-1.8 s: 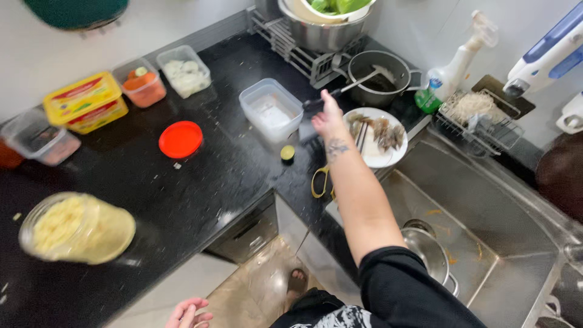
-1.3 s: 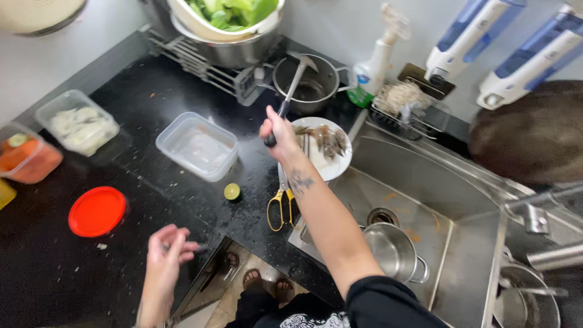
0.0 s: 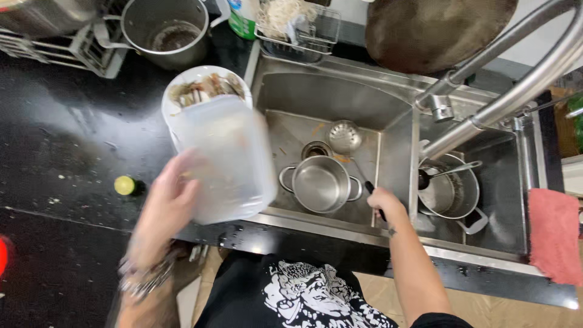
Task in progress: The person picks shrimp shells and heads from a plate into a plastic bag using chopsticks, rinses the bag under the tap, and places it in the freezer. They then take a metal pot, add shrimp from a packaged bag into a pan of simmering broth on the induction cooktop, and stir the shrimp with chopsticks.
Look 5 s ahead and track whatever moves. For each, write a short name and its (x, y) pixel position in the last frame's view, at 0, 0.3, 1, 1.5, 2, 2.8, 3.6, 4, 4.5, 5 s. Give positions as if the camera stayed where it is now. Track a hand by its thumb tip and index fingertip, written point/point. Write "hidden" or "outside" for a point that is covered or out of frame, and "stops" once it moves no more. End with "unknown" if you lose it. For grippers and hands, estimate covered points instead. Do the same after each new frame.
slotted metal ladle with black handle: (359, 170) (353, 168) (341, 145) (341, 145) (341, 145) (341, 145) hidden hidden hidden hidden
empty clear plastic container: (225, 159) (283, 142) (293, 124) (293, 124) (293, 124) (293, 124) (293, 124) hidden hidden hidden
yellow-handled kitchen scissors: (190, 165) (190, 165) (190, 165) (193, 146) (183, 156) (295, 182) hidden hidden hidden hidden
lime half: (125, 186) (125, 186) (125, 186) (125, 186) (125, 186) (125, 186) (86, 138) (8, 142) stops
round red lid: (3, 255) (3, 255) (3, 255) (3, 255) (3, 255) (3, 255) (3, 255) (3, 255) outside outside
left hand: (193, 185)/(193, 154) (266, 145)/(260, 128) (267, 145)/(261, 142) (210, 167)/(190, 168) (199, 176)/(189, 176) (136, 190)/(104, 173) (112, 145)/(87, 135) (70, 144)/(10, 135) outside outside
right hand: (366, 201)/(369, 205) (365, 204)/(369, 202) (345, 160)/(353, 161) (251, 168)/(253, 168) (222, 169)/(213, 164) (305, 187)/(309, 182) (262, 132)/(267, 126) (33, 163)/(29, 159) outside outside

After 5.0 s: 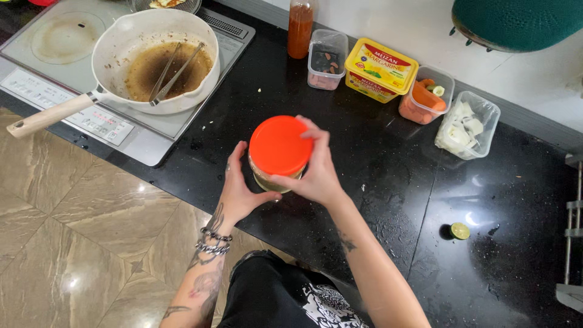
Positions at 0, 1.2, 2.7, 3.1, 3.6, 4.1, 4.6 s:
round red lid: (281, 146) (269, 152) (542, 163) (549, 112) stops
clear jar of minced garlic: (275, 169) (269, 169) (509, 182) (516, 131) stops
white pan with wooden handle: (157, 62) (157, 62) (157, 62) (157, 62) (157, 62) (157, 62) (145, 59)
left hand: (278, 197)/(239, 143) (282, 188)/(247, 144) (303, 177)/(306, 156) (299, 182)/(302, 171) (131, 164)/(131, 154) (31, 139)/(11, 115) (59, 134)/(66, 124)
right hand: (273, 177)/(303, 133) (263, 191)/(238, 140) (514, 156)/outside (520, 160)/(546, 164) (373, 199)/(375, 197) (239, 226)/(242, 223) (147, 111)/(147, 98)

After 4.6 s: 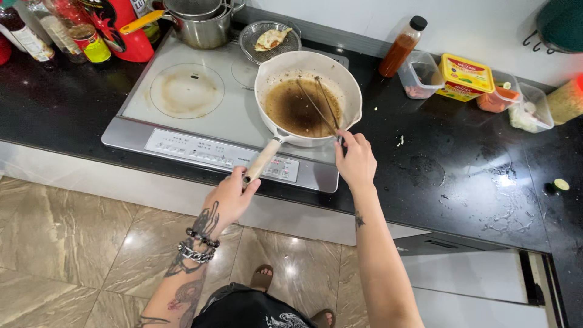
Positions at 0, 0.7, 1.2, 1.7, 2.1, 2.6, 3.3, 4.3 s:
metal tongs: (323, 107) (323, 121) (325, 124) (449, 252) outside outside outside hidden
left hand: (257, 181)/(244, 172) (239, 178)/(231, 173) (230, 169)/(223, 159) (338, 231)/(341, 229) outside outside outside outside/(577, 327)
right hand: (337, 143)/(339, 131) (343, 148)/(354, 152) (345, 155)/(354, 164) outside outside outside outside outside

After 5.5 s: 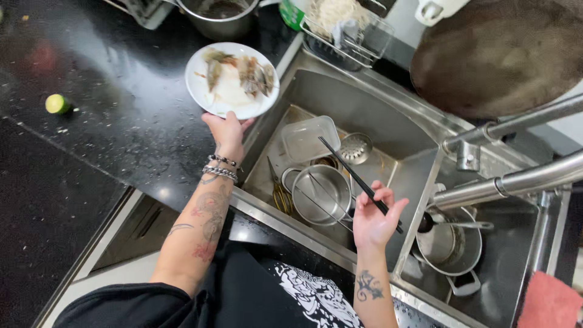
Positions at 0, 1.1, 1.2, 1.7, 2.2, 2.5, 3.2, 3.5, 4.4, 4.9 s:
pair of black chopsticks: (361, 184) outside outside outside outside outside outside outside outside outside
round white plate: (232, 81) outside outside outside outside outside outside outside outside outside
pile of shrimp heads and shells: (241, 73) outside outside outside outside outside outside outside outside outside
left hand: (232, 113)/(219, 107) outside outside outside outside outside outside outside outside outside
right hand: (409, 200)/(380, 201) (105, 285)/(102, 305) outside outside outside outside outside outside outside outside

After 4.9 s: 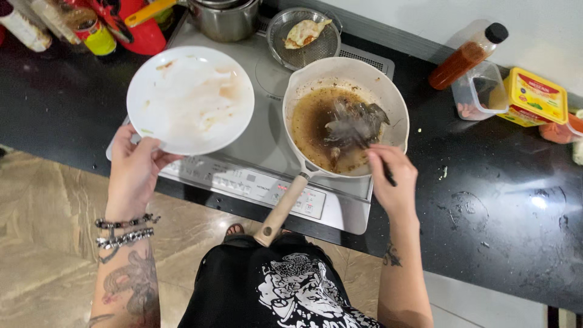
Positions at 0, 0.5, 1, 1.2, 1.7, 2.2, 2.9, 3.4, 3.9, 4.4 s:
pair of black chopsticks: (375, 159) (380, 199) outside outside outside outside outside outside outside (451, 274)
round white plate: (190, 100) (230, 99) (404, 228) outside outside outside outside outside hidden hidden
pile of shrimp heads and shells: (353, 125) (339, 139) stops
white pan with wooden handle: (345, 117) (345, 117) (345, 117) (345, 117) (345, 117) (345, 117) (345, 117) (345, 117) (345, 117) (330, 121)
left hand: (155, 138)/(151, 123) (177, 130)/(179, 112) (321, 216)/(332, 199) (425, 310)/(429, 292) outside outside outside outside (340, 292)/(336, 281) (271, 197)/(246, 188)
right hand: (373, 152)/(370, 148) (397, 199)/(383, 198) outside outside outside outside outside outside outside (488, 285)/(461, 278)

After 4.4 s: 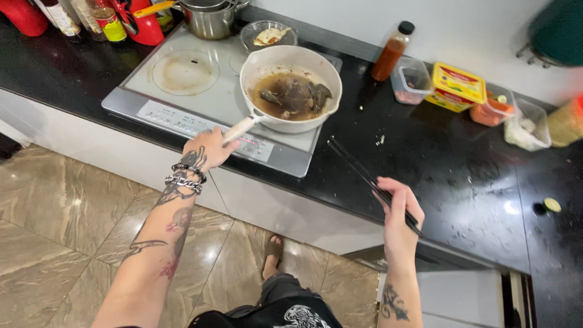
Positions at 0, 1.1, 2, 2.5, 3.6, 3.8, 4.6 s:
pair of black chopsticks: (373, 186) (313, 96) (306, 83) (282, 87) (333, 99) (335, 105) (321, 108)
pile of shrimp heads and shells: (294, 95) (283, 92) (283, 91) (270, 86) (288, 97) (285, 94) (267, 84)
left hand: (238, 143)/(219, 137) (226, 150)/(219, 153) (217, 141)/(212, 142) (215, 140)/(211, 141) (223, 126)/(216, 131) (225, 128)/(217, 134) (227, 129)/(217, 134)
right hand: (400, 189)/(382, 190) (308, 93)/(306, 92) (305, 86)/(304, 84) (278, 88)/(277, 88) (335, 90)/(331, 94) (343, 96)/(342, 100) (316, 105)/(315, 105)

